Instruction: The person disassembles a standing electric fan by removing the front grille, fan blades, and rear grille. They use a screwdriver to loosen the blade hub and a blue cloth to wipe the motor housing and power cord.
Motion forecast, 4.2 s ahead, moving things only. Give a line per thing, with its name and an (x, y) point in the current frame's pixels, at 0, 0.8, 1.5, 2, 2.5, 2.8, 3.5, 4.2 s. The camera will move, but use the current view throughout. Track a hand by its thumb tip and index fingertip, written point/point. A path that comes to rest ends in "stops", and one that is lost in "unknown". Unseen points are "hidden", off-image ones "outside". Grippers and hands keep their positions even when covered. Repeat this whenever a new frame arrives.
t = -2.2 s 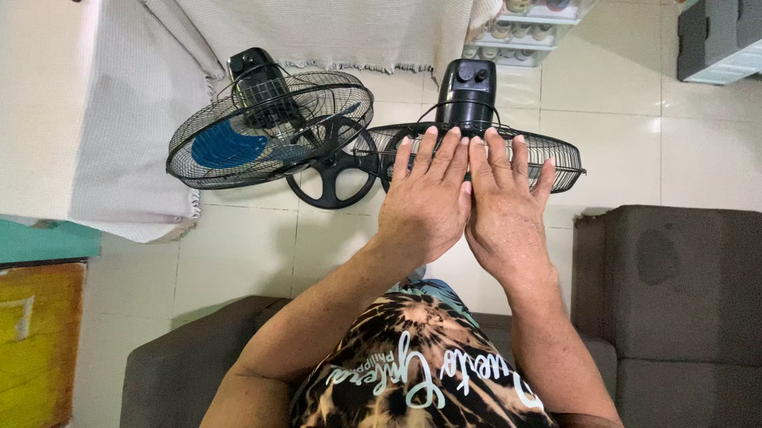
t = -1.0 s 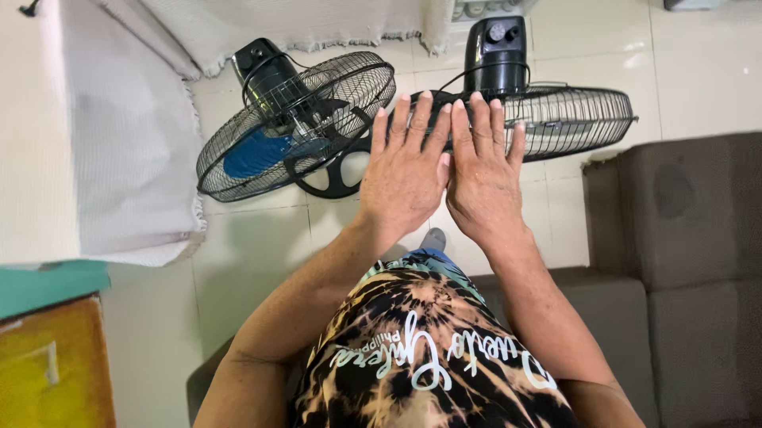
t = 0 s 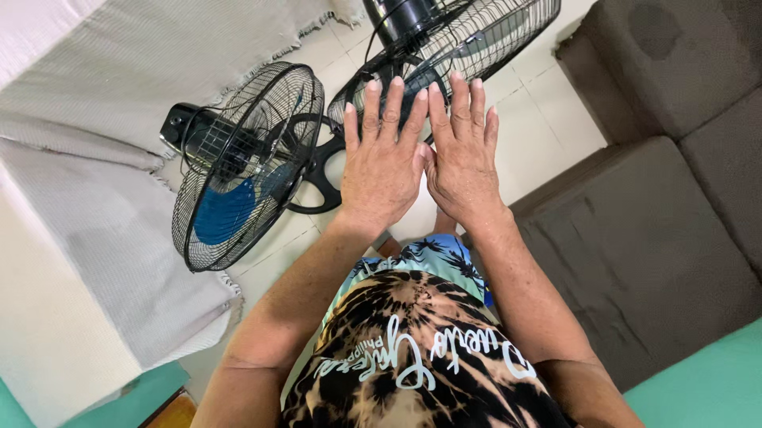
left hand: (426, 149)/(421, 93) (403, 163)/(402, 112) (412, 166)/(421, 132) (450, 157)/(463, 133) (492, 133)/(505, 95) (506, 115)/(516, 86) (375, 126)/(369, 101) (362, 130)/(347, 104)
right hand: (424, 147)/(434, 89) (458, 140)/(476, 83) (445, 122)/(461, 71) (463, 93)/(475, 58) (527, 77)/(538, 47) (531, 74)/(534, 47) (437, 80)/(433, 71) (403, 93)/(396, 66)

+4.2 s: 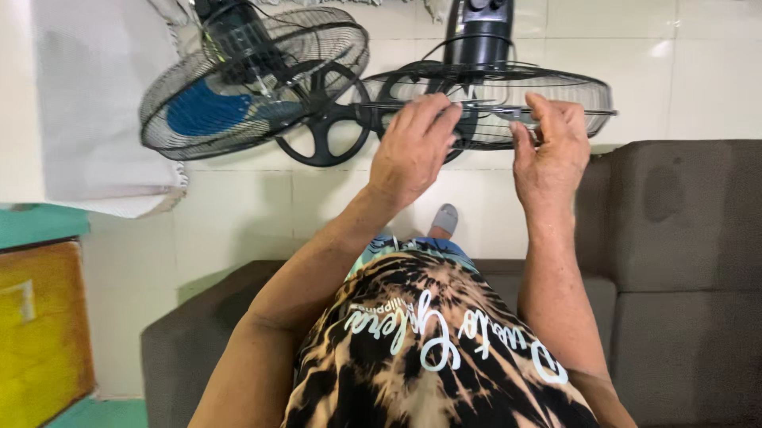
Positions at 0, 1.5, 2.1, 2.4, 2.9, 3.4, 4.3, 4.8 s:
black wire front fan grille: (482, 125) (447, 121) (441, 112) (440, 105) (455, 107) (460, 111) stops
left hand: (451, 143)/(457, 108) (445, 122)/(451, 100) (337, 114)/(319, 93) (322, 105)/(316, 90) (334, 106)/(332, 94) (340, 112)/(335, 94) (337, 113)/(334, 97) (334, 109)/(332, 96)
right hand: (513, 130)/(529, 99) (475, 120)/(478, 114) (482, 111)/(481, 101) (488, 107)/(486, 98) (498, 103)/(499, 96) (494, 96)/(500, 95) (497, 94)/(500, 99) (495, 96)/(499, 102)

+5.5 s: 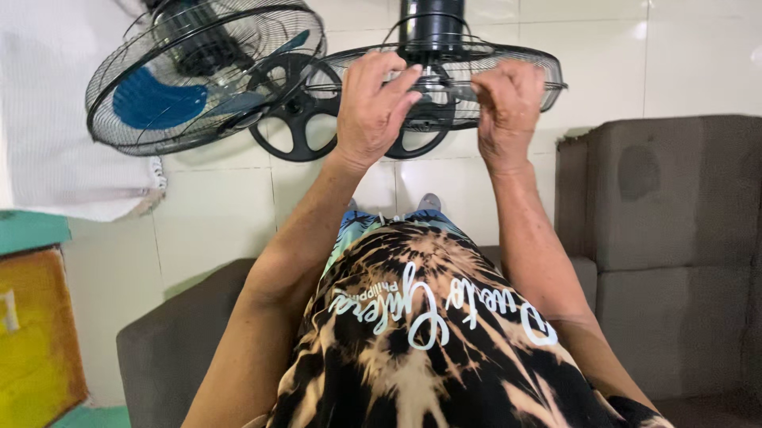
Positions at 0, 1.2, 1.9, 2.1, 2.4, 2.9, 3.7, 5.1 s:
black wire front fan grille: (435, 102) (474, 88) (466, 87) (466, 86) (464, 83) (470, 77) (489, 75) (414, 80)
left hand: (417, 96)/(416, 68) (471, 69)/(463, 64) (462, 71)/(462, 62) (459, 71)/(462, 62) (459, 67)/(464, 57) (469, 58)/(462, 54) (564, 62)/(567, 53) (535, 54)/(540, 51)
right hand: (473, 82)/(476, 79) (587, 71)/(575, 93) (576, 64)/(578, 84) (579, 62)/(575, 77) (597, 65)/(584, 82) (566, 86)/(570, 79) (569, 65)/(573, 58) (493, 84)/(496, 89)

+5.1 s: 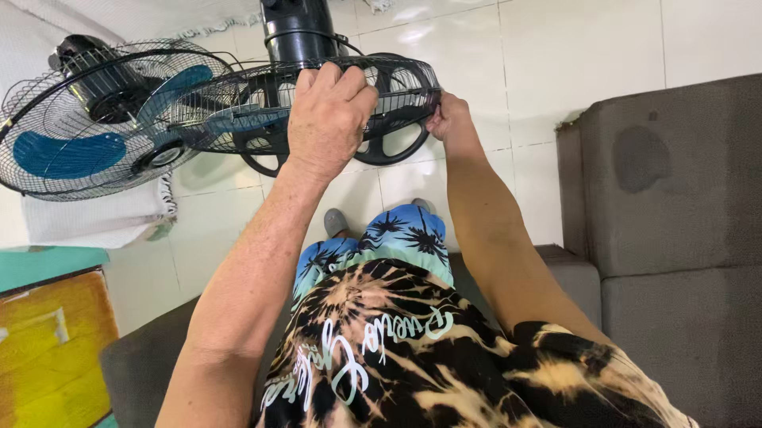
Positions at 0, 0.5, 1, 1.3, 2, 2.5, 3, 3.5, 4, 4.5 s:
black wire front fan grille: (304, 122) (301, 124) (277, 136) (278, 140) (331, 129) (357, 115) (349, 116) (346, 122) (332, 121) (320, 124)
left hand: (365, 103)/(368, 100) (368, 103)/(367, 101) (368, 107)/(364, 98) (363, 117)/(365, 104) (242, 162)/(243, 163) (302, 133)/(298, 123) (279, 128)/(281, 116) (269, 126)/(271, 123) (243, 133)/(263, 126) (250, 134)/(255, 127)
right hand: (439, 89)/(438, 97) (447, 85)/(444, 91) (391, 103)/(386, 90) (381, 104)/(385, 101) (390, 102)/(395, 106) (387, 93)/(401, 92) (392, 91)/(406, 86) (388, 95)/(405, 90) (401, 89)/(412, 87) (386, 103)/(393, 92)

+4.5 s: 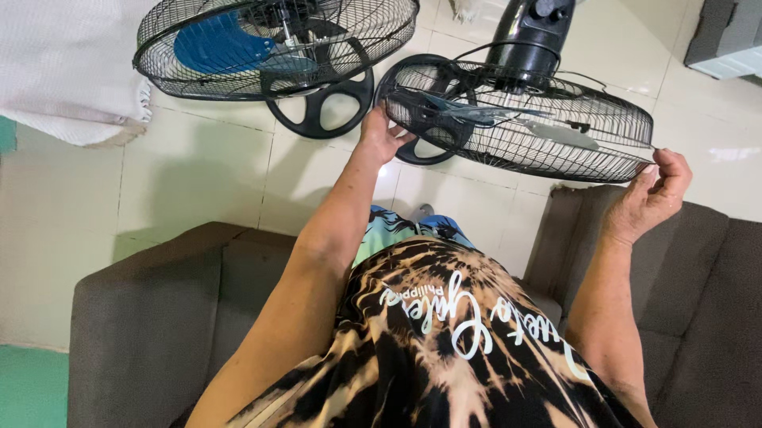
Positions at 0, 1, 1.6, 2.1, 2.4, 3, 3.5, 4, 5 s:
black wire front fan grille: (517, 140) (646, 281) (692, 419) (645, 427) outside (558, 410) outside stops
left hand: (385, 105)/(395, 101) (470, 217)/(471, 190) (536, 293)/(540, 248) (562, 343)/(569, 322) (574, 379)/(576, 350) (533, 358)/(533, 340) (533, 351)/(527, 346) (526, 328)/(525, 324) (448, 273)/(451, 267)
right hand: (654, 164)/(659, 157) (726, 332)/(728, 321) outside outside outside (489, 379)/(487, 392) (506, 388)/(504, 385) (556, 374)/(556, 365) (506, 308)/(506, 302)

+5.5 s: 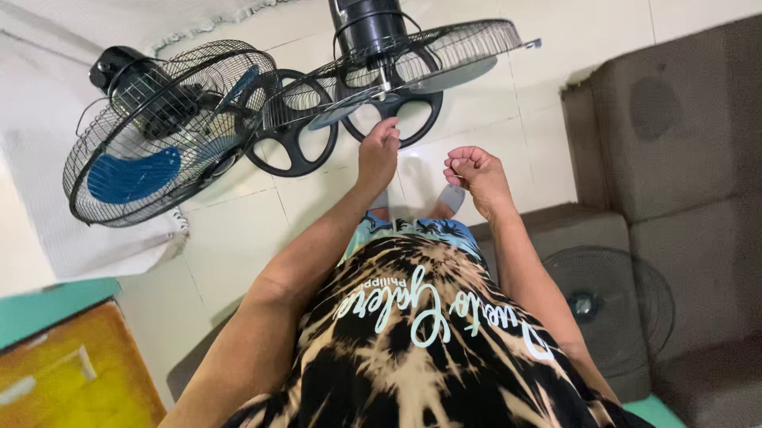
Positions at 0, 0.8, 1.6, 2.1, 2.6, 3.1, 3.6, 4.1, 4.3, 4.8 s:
blue plastic fan blades: (387, 93) (387, 93) (332, 112) (334, 119) (337, 129) (383, 171) (383, 171) (383, 171) (383, 171) hidden
left hand: (396, 133)/(396, 121) (316, 156)/(278, 121) (326, 151)/(305, 117) (339, 151)/(316, 116) (348, 133)/(337, 114) (376, 155)/(373, 143) (506, 239)/(513, 235) (522, 279)/(524, 280) (515, 282)/(516, 283) (518, 281)/(518, 282)
right hand: (453, 161)/(451, 156) (371, 131)/(371, 122) (393, 120)/(421, 90) (414, 120)/(436, 86) (393, 147)/(401, 99) (453, 200)/(453, 184) (531, 267)/(531, 263) (504, 296)/(505, 294) (489, 299)/(490, 299) (474, 291)/(482, 292)

